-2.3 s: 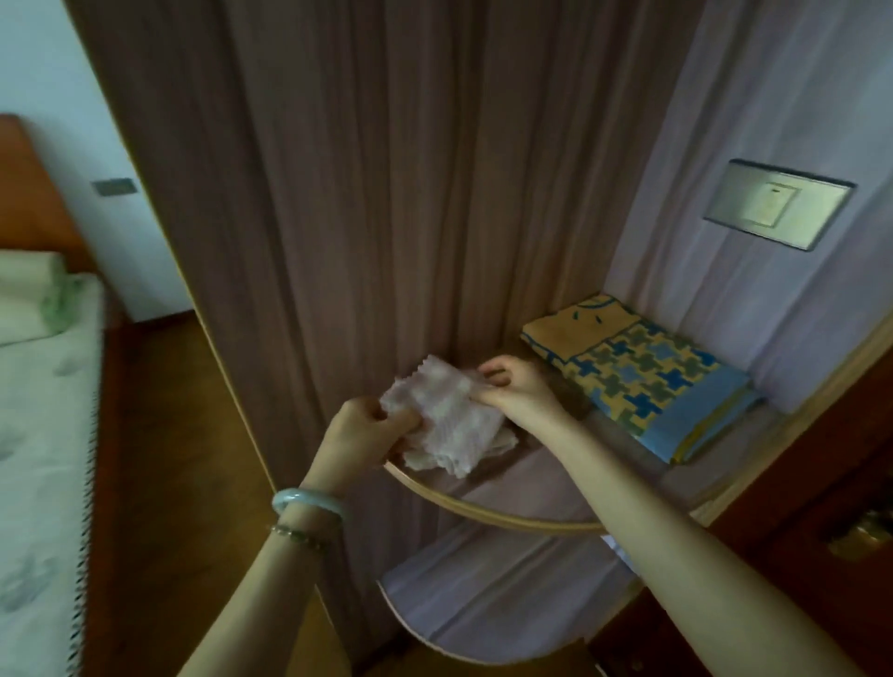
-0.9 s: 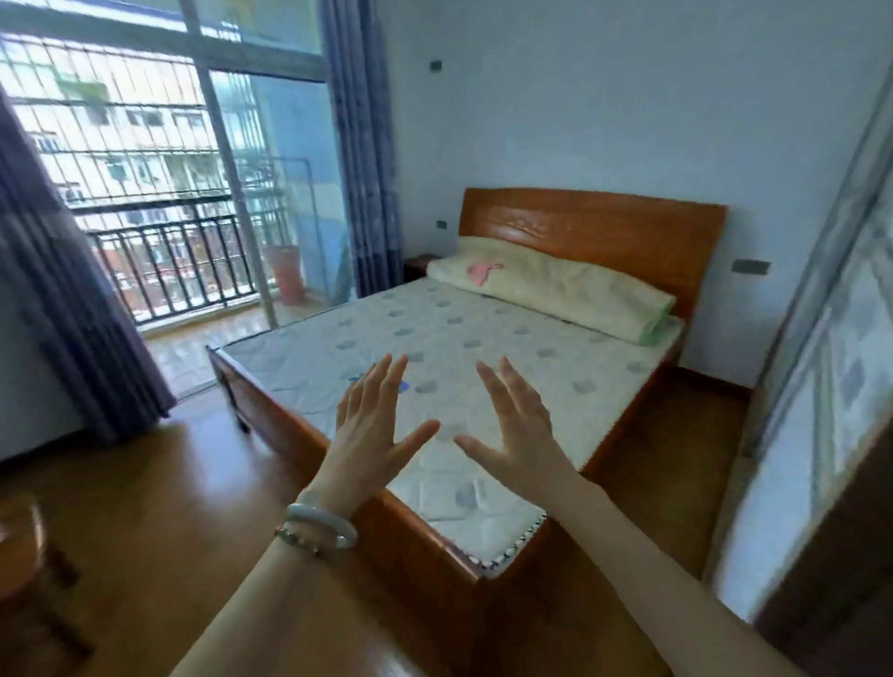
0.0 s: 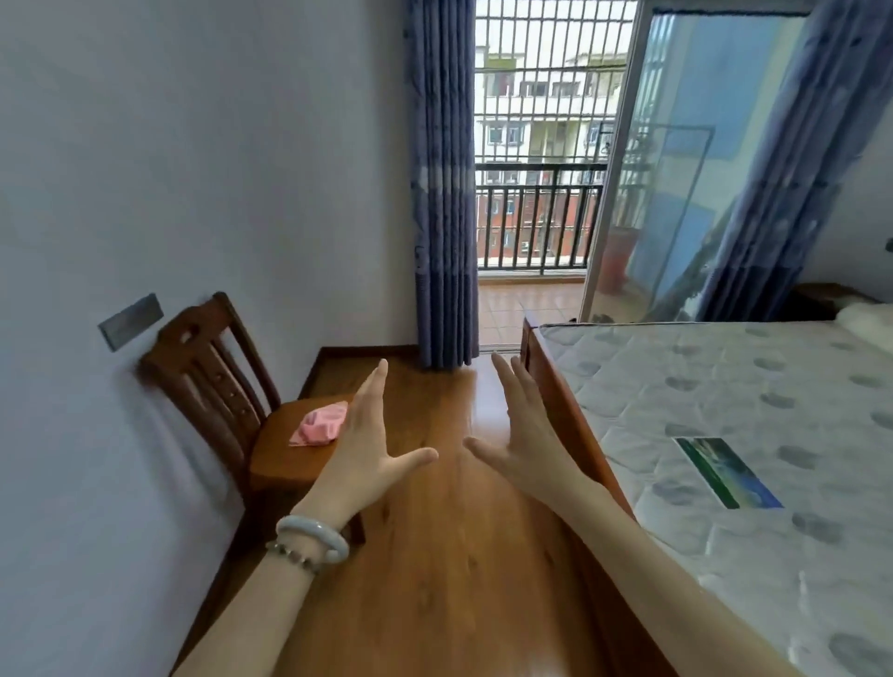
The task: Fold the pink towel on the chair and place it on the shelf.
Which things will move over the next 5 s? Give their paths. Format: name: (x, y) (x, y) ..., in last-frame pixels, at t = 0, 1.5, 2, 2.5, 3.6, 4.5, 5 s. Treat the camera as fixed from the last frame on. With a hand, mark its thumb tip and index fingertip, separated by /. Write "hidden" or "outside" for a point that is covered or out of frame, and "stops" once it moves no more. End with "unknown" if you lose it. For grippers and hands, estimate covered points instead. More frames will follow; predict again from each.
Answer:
pink towel with dark marks: (321, 424) (321, 424) (321, 424) (325, 424) (290, 349) (321, 431) (321, 436)
left hand: (444, 451)/(390, 358) (323, 360)/(296, 349) (305, 409)/(297, 409) (308, 433)/(311, 432) (260, 362)/(258, 360) (282, 438)/(281, 437) (295, 437)/(283, 431)
right hand: (456, 432)/(493, 349) (335, 346)/(334, 328) (338, 392)/(332, 387) (331, 432)/(323, 431) (322, 331)/(318, 331) (355, 407)/(355, 410) (341, 416)/(338, 408)

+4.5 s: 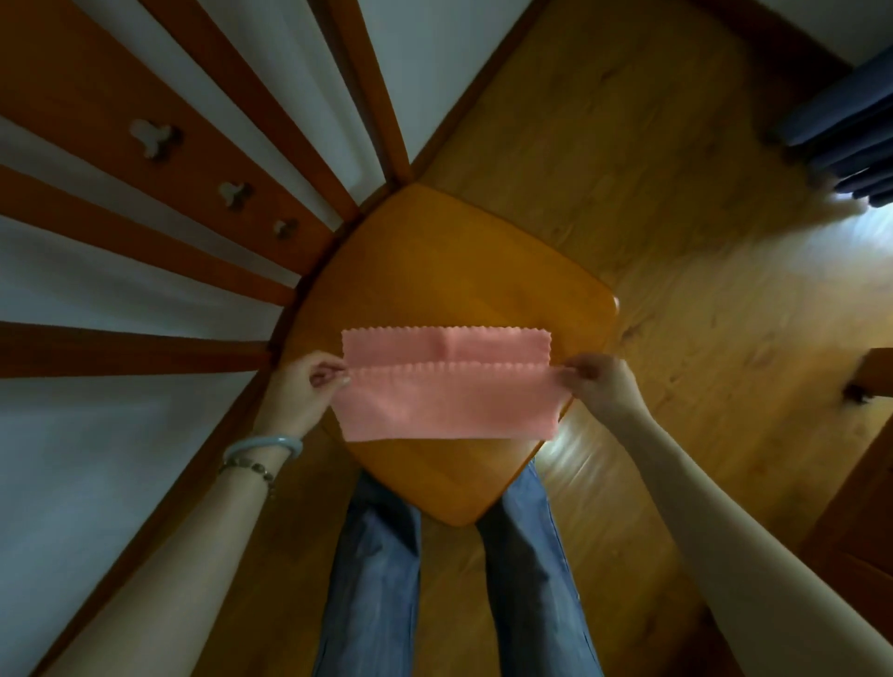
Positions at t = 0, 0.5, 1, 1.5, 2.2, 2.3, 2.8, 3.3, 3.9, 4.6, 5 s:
pink towel with dark marks: (449, 385) (448, 373) (458, 373) (442, 372) (394, 376) (392, 374) (392, 375) (394, 380) (459, 338) hidden hidden
left hand: (349, 377)/(350, 370) (389, 358)/(374, 312) (452, 402)/(450, 352) (490, 398)/(493, 364) (358, 368)/(358, 352) (353, 366)/(350, 344) (384, 406)/(377, 355) (373, 366)/(341, 367) (405, 294)/(382, 262) unknown
right hand: (562, 375)/(557, 369) (517, 351)/(523, 311) (495, 398)/(495, 355) (528, 386)/(529, 383) (428, 418)/(422, 393) (424, 423)/(421, 399) (404, 401)/(407, 356) (427, 378)/(437, 369) (526, 311)/(524, 315) unknown

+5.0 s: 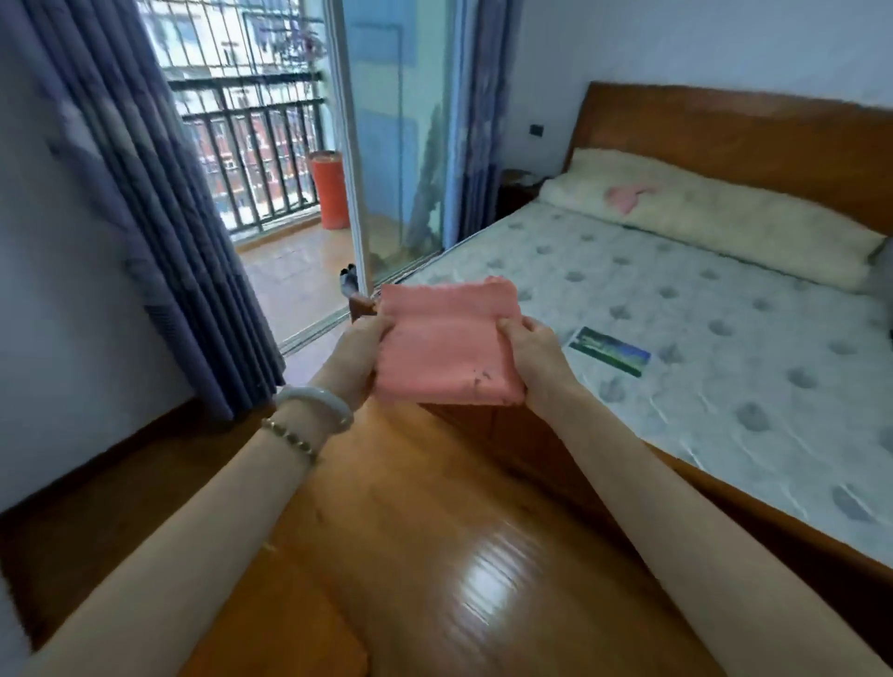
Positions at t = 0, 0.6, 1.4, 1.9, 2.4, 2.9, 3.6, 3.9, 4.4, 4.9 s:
pink towel with dark marks: (448, 343) outside hidden hidden hidden hidden hidden hidden hidden hidden
left hand: (393, 321)/(397, 330) outside unknown
right hand: (501, 317)/(492, 325) outside unknown

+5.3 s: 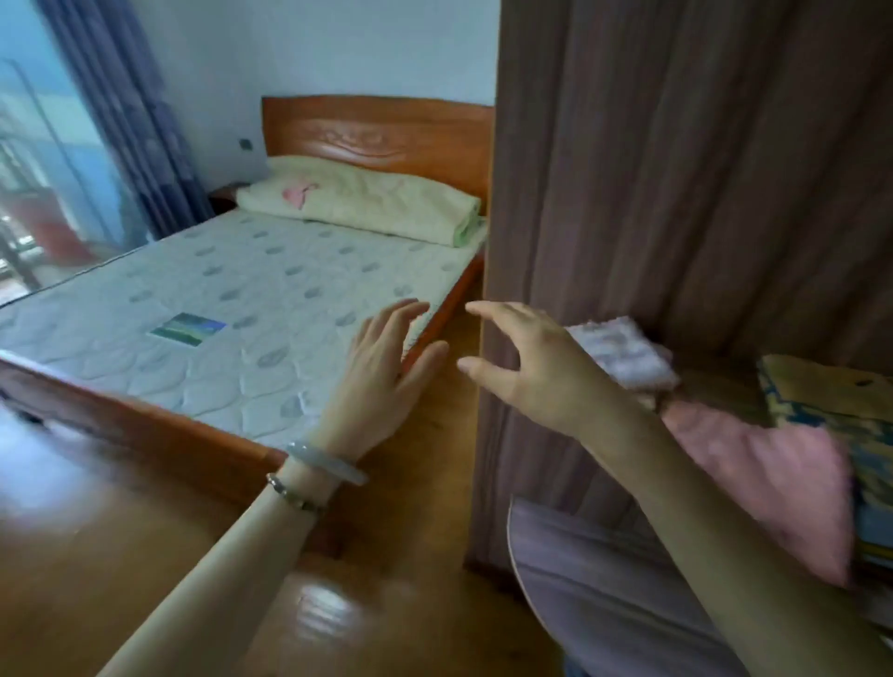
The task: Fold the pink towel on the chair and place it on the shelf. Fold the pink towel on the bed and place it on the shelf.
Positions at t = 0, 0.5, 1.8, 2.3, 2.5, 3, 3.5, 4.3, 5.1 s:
left hand: (446, 344)/(433, 300) (6, 422)/outside outside outside outside outside outside outside outside
right hand: (452, 355)/(457, 298) (66, 407)/(88, 304) outside outside outside outside outside outside outside

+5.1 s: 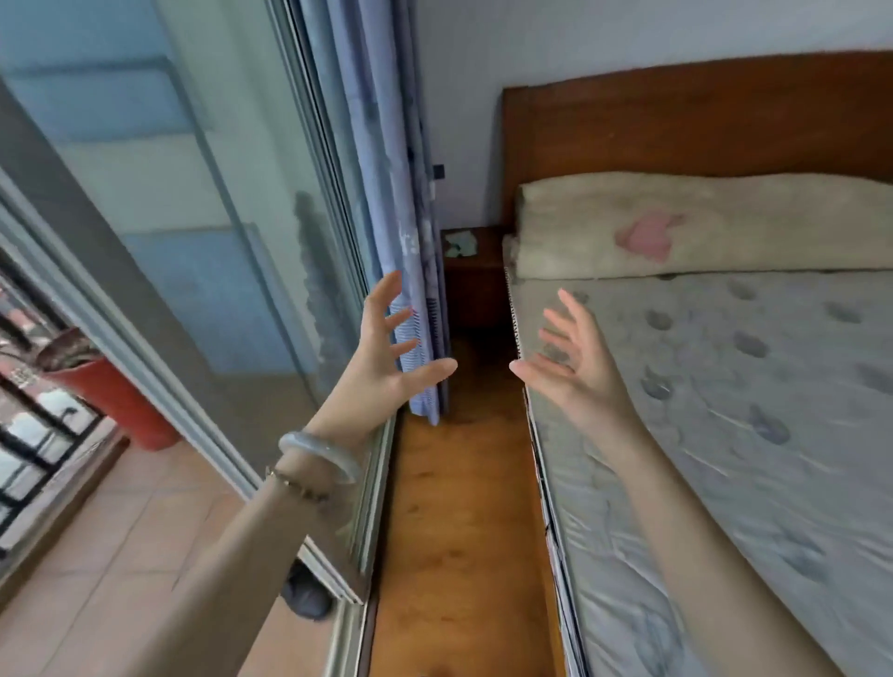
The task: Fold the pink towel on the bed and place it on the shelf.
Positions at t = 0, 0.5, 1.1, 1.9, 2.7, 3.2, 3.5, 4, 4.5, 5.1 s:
plain pink towel: (649, 235) (649, 235) (649, 235) (649, 235) (649, 235) (649, 235) (652, 231) (650, 220) (649, 177) (656, 177)
left hand: (454, 359)/(402, 271) (469, 228)/(446, 183) (509, 154)/(490, 127) (550, 135)/(546, 121) (618, 172)/(630, 156) (630, 215)/(646, 213) (641, 221)/(655, 221) (649, 215)/(667, 211) (661, 174)/(665, 172) (648, 175)/(646, 171)
right hand: (510, 361)/(554, 287) (521, 246)/(563, 204) (546, 160)/(573, 130) (573, 143)/(602, 126) (640, 160)/(661, 154) (644, 218)/(655, 220) (644, 235)/(654, 239) (653, 221)/(651, 222) (669, 164)/(666, 159) (681, 155)/(678, 151)

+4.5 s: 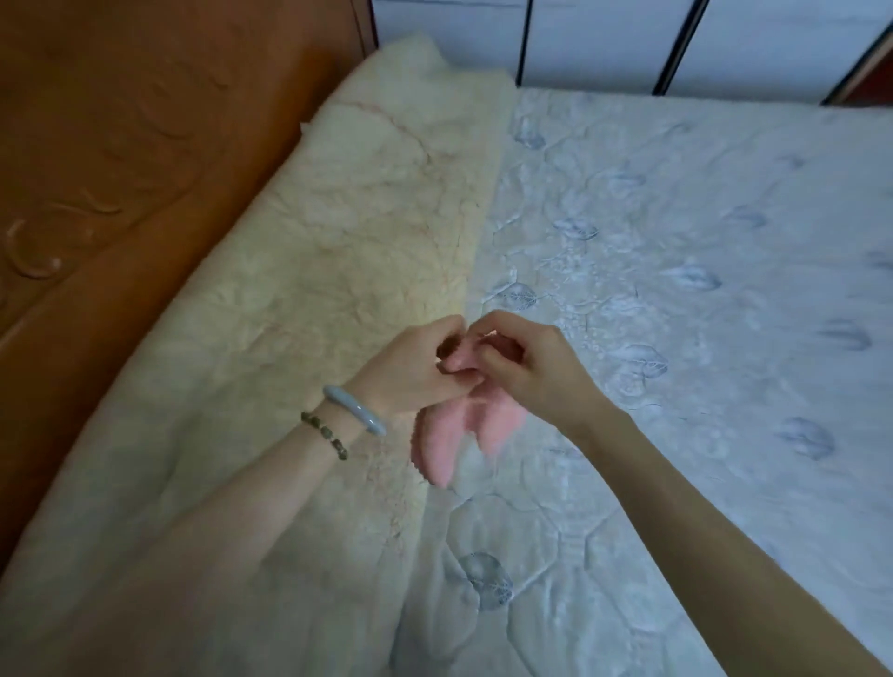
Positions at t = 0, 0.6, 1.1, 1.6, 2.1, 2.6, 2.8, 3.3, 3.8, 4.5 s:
plain pink towel: (465, 409) (782, 551) (784, 576) (696, 456) (594, 540) (588, 572) (583, 562) (587, 556) (588, 558) (565, 544)
left hand: (480, 378)/(469, 359) (644, 510)/(620, 508) (601, 456)/(596, 464) (569, 431)/(588, 427) (515, 584)/(518, 581) (513, 559)/(517, 544) (515, 519)/(515, 504) (558, 531)/(551, 495) (585, 571)/(577, 527) (608, 539)/(603, 545)
right hand: (487, 351)/(470, 350) (892, 476)/(853, 467) outside (850, 484)/(815, 464) (699, 621)/(667, 610) (667, 595)/(668, 594) (656, 554)/(658, 551) (623, 548)/(629, 520) (621, 565)/(629, 536) (599, 560)/(611, 558)

